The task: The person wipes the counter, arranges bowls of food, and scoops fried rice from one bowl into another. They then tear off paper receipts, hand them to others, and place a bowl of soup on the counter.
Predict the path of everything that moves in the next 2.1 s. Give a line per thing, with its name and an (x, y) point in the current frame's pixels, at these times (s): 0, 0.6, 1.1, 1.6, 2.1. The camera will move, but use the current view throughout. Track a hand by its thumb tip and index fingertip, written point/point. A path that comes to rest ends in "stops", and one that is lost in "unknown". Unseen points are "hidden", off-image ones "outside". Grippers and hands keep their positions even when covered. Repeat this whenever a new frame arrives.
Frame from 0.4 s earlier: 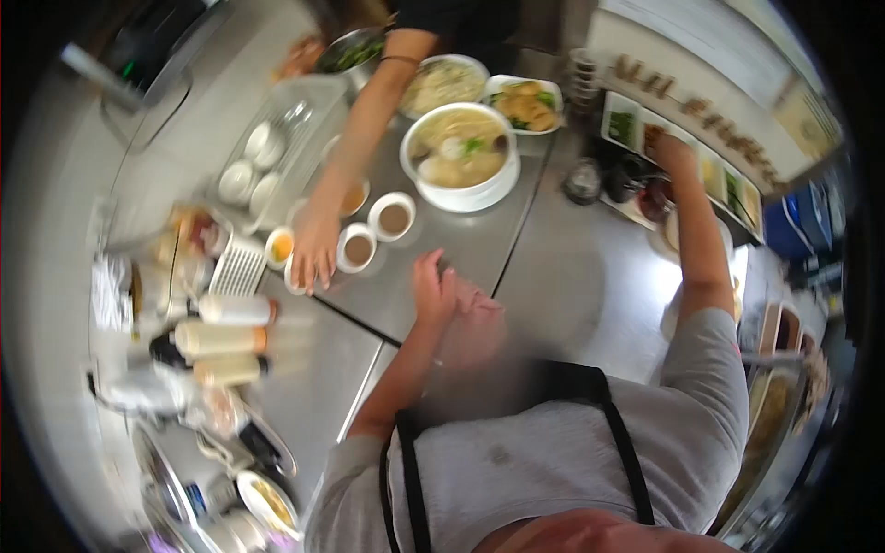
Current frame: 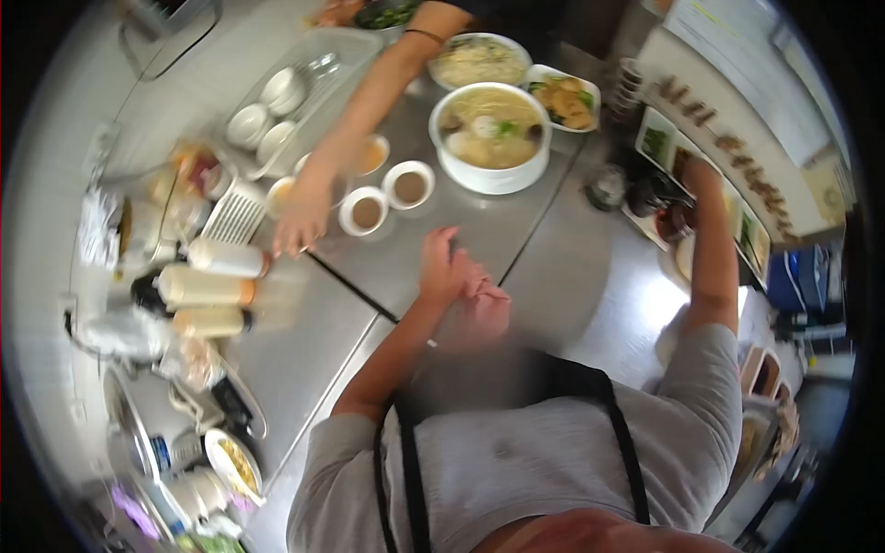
left hand: (460, 251)/(454, 230) (461, 252)/(459, 232) (460, 251)/(456, 232) (459, 253)/(454, 234) (383, 191)/(390, 184)
right hand: (688, 163)/(692, 160) (695, 171)/(694, 170) (683, 128)/(683, 134) (620, 113)/(618, 112) (685, 171)/(688, 171)

